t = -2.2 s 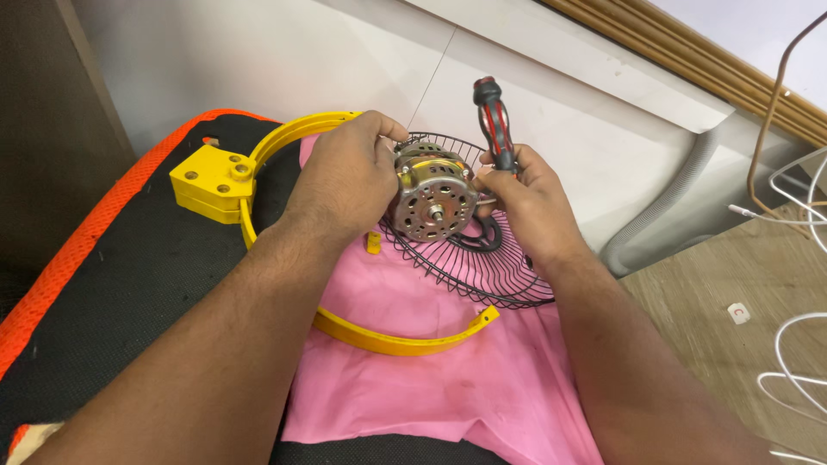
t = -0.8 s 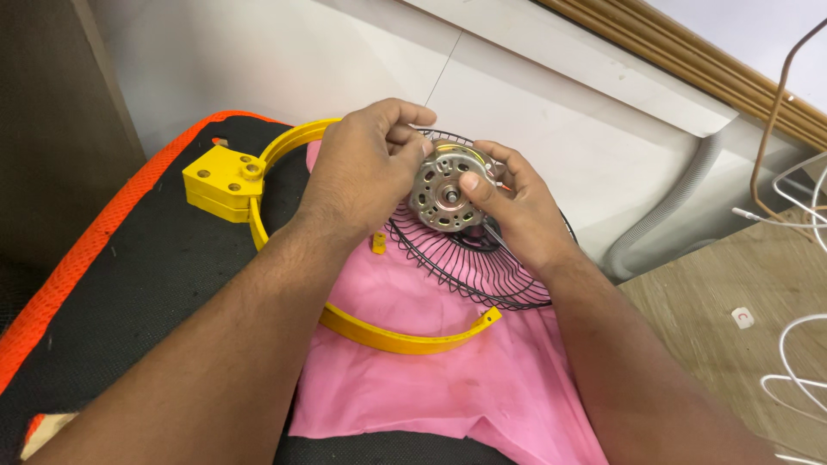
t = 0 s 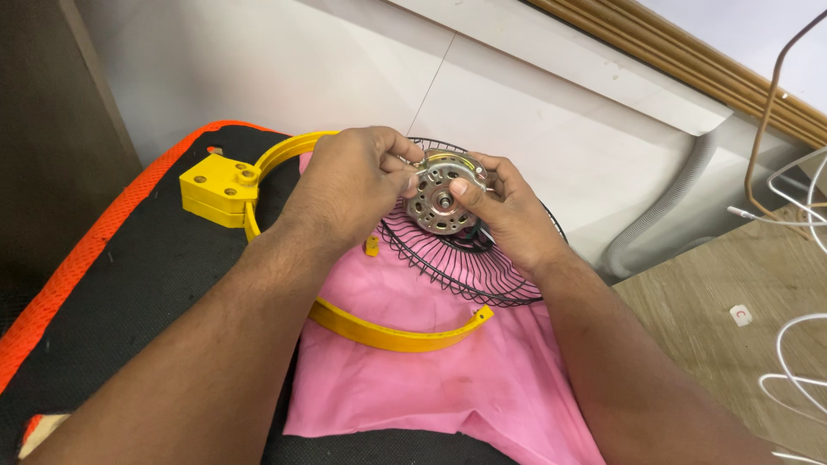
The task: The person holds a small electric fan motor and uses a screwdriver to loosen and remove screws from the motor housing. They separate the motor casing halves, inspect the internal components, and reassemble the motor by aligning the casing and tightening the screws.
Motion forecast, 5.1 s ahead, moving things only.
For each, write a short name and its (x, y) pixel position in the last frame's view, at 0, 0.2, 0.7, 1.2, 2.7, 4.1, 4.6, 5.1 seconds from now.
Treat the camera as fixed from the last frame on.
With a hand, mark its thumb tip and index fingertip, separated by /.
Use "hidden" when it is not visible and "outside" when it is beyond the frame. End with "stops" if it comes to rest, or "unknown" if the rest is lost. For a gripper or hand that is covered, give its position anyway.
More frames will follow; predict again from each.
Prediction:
small metal fan motor: (446, 192) (447, 195) (447, 195) (447, 196) (453, 185) (456, 181) stops
left hand: (409, 179)/(414, 163) (419, 189)/(420, 171) (434, 187)/(429, 184) (430, 190)/(426, 164) (439, 211)/(426, 205) (429, 175)/(418, 171) (434, 197)/(417, 193) (436, 206)/(418, 200)
right hand: (457, 179)/(463, 159) (456, 181)/(462, 163) (455, 180)/(462, 162) (455, 184)/(461, 159) (465, 166)/(461, 161) (481, 146)/(465, 169) stops

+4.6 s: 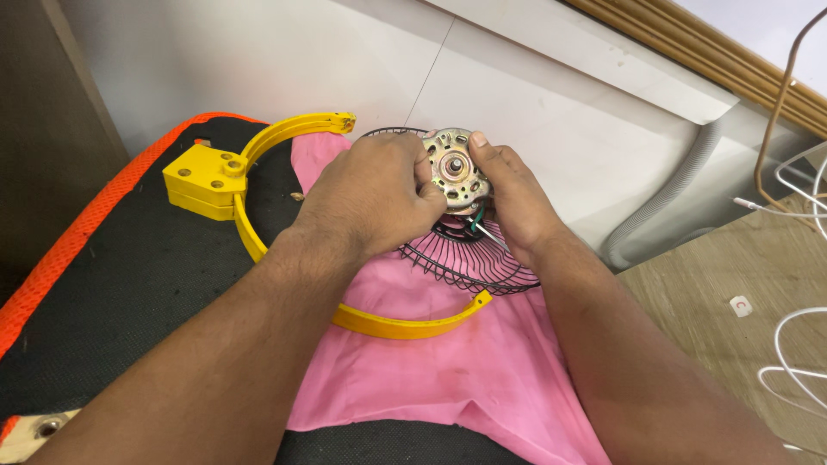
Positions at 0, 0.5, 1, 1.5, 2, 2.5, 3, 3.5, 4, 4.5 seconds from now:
small metal fan motor: (455, 171) (455, 171) (454, 172) (451, 172) (457, 169) (475, 139) (438, 158) (431, 146) (419, 141) (428, 152)
red and black screwdriver: (486, 232) (486, 232) (486, 232) (486, 232) (486, 232) (486, 232) (486, 232) (486, 232) (486, 232) (449, 200)
left hand: (429, 189)/(412, 186) (432, 199)/(414, 193) (434, 210)/(417, 209) (436, 208)/(423, 206) (431, 192)/(421, 189) (472, 155)/(470, 123) (455, 136)/(441, 131) (454, 168)/(429, 121) (440, 166)/(408, 116) (416, 145)/(417, 131)
right hand: (482, 133)/(462, 158) (480, 136)/(462, 160) (480, 137)/(462, 160) (477, 136)/(461, 159) (486, 137)/(462, 158) (517, 108)/(461, 128) (472, 135)/(422, 162) (475, 129)/(422, 153) (483, 171)/(478, 165) (464, 208)/(457, 206)

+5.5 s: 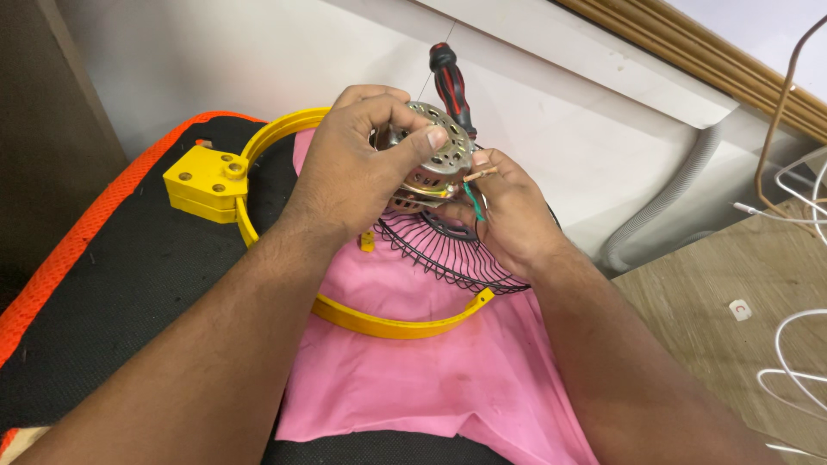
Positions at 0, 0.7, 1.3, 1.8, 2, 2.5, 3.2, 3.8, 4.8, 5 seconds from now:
small metal fan motor: (433, 155) (427, 155) (416, 149) (419, 147) (418, 145) (420, 144) (423, 147) (424, 145) (431, 151) (431, 154)
red and black screwdriver: (459, 110) (487, 110) (463, 96) (459, 106) (464, 107) (458, 116) stops
left hand: (438, 140)/(427, 135) (428, 131)/(413, 134) (413, 127)/(421, 137) (422, 130)/(427, 127) (415, 125)/(425, 125) (409, 119)/(427, 125) (419, 113)/(429, 115) (422, 108)/(438, 112) (411, 116)/(419, 128) (414, 119)/(413, 125)
right hand: (475, 157)/(449, 156) (507, 141)/(478, 154) (501, 125)/(488, 164) (491, 134)/(478, 167) (488, 140)/(470, 170) (465, 157)/(449, 169) (464, 159)/(445, 167) (466, 157)/(448, 168) (481, 149)/(455, 164) (483, 145)/(452, 159)

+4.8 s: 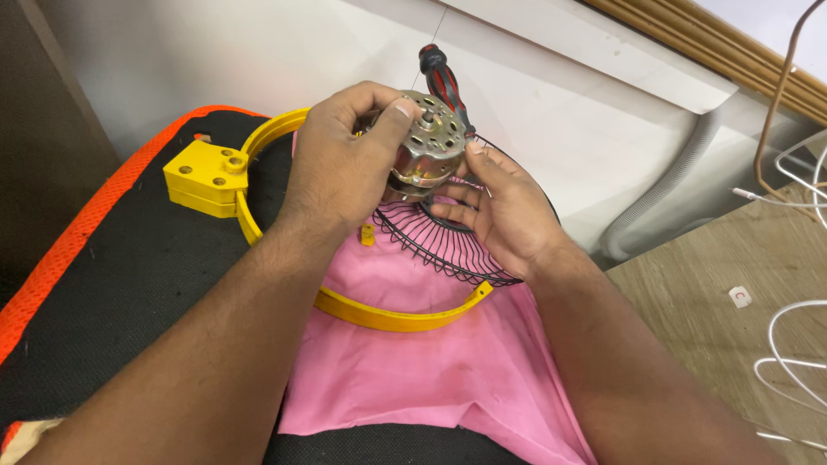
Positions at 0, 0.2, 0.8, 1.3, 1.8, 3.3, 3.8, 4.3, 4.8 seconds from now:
small metal fan motor: (426, 145) (426, 148) (427, 148) (420, 150) (420, 141) (413, 135) stops
red and black screwdriver: (451, 103) (451, 104) (444, 98) (442, 103) (442, 102) (446, 109) (424, 209) (428, 214) (431, 220)
left hand: (405, 110)/(413, 122) (407, 112)/(408, 119) (431, 140)/(433, 133) (446, 152)/(442, 136) (445, 160)/(440, 148) (426, 159)/(434, 122) (423, 158)/(426, 123) (418, 157)/(423, 122) (425, 173)/(422, 80)
right hand: (476, 143)/(451, 158) (478, 139)/(448, 153) (477, 139)/(439, 147) (470, 139)/(431, 154) (473, 137)/(434, 155) (462, 160)/(453, 177) (431, 227)/(444, 215) (403, 235)/(388, 222) (461, 165)/(459, 165)

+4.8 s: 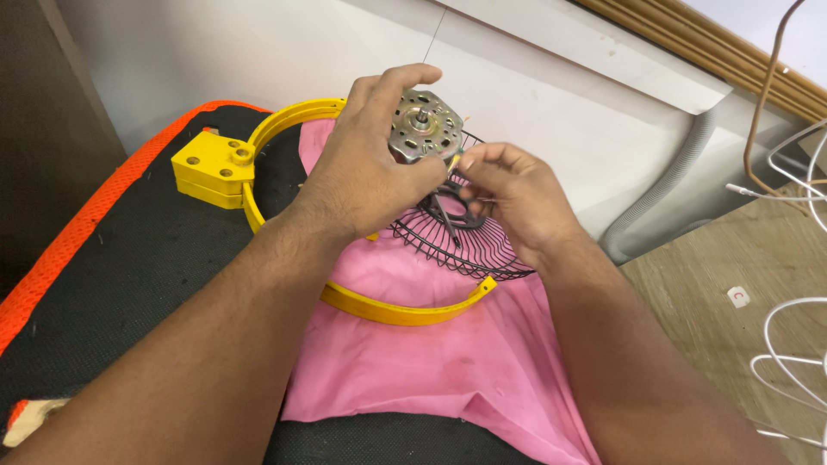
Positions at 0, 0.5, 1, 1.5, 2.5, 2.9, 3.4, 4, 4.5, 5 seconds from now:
small metal fan motor: (423, 130) (427, 138) (428, 138) (422, 139) (416, 142) (419, 142) (429, 147) (438, 156) (433, 144) (419, 141)
left hand: (431, 169)/(429, 76) (432, 175)/(437, 117) (436, 175)/(435, 117) (445, 153)/(429, 123) (440, 147)/(434, 130) (437, 154)/(434, 128) (446, 166)/(446, 135) (451, 160)/(452, 144) (447, 144)/(449, 134) (439, 132)/(434, 119)
right hand: (466, 162)/(463, 162) (480, 124)/(479, 113) (477, 125)/(469, 115) (462, 127)/(455, 123) (459, 144)/(447, 134) (453, 134)/(452, 143) (463, 144)/(464, 154) (475, 139)/(466, 152) (473, 166)/(450, 195) (448, 208)/(449, 217)

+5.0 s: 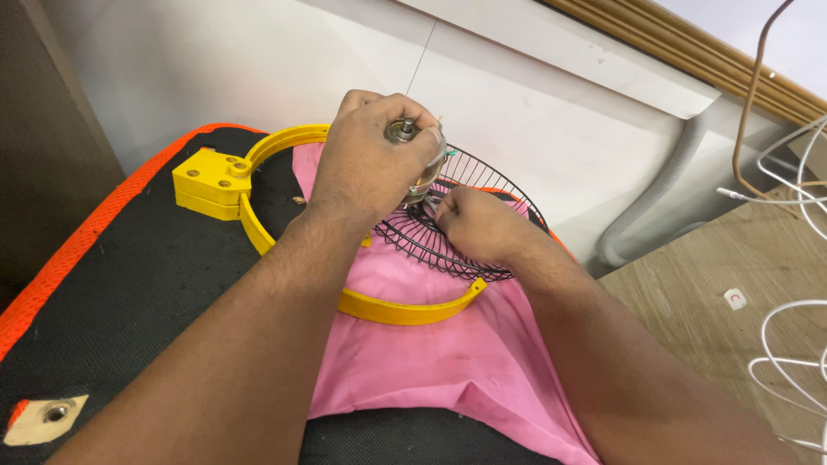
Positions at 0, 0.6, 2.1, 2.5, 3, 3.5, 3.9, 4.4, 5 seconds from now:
small metal fan motor: (413, 149) (417, 149) (419, 146) (416, 144) (414, 142) (423, 143) (434, 146) (429, 140) (425, 138)
red and black screwdriver: (429, 208) (501, 107) (458, 100) (440, 118) (434, 114) (433, 114) (443, 116) (446, 121) (469, 97)
left hand: (433, 140)/(427, 128) (437, 139)/(431, 128) (434, 139)/(418, 131) (434, 138)/(420, 131) (431, 138)/(420, 130) (427, 141)/(412, 116) (445, 159)/(425, 116) (437, 152)/(407, 97) (431, 145)/(401, 96)
right hand: (443, 214)/(444, 223) (524, 134)/(528, 164) (489, 129)/(491, 169) (472, 146)/(480, 183) (467, 145)/(475, 184) (465, 142)/(475, 180) (473, 141)/(478, 177) (477, 146)/(486, 181) (498, 125)/(500, 165)

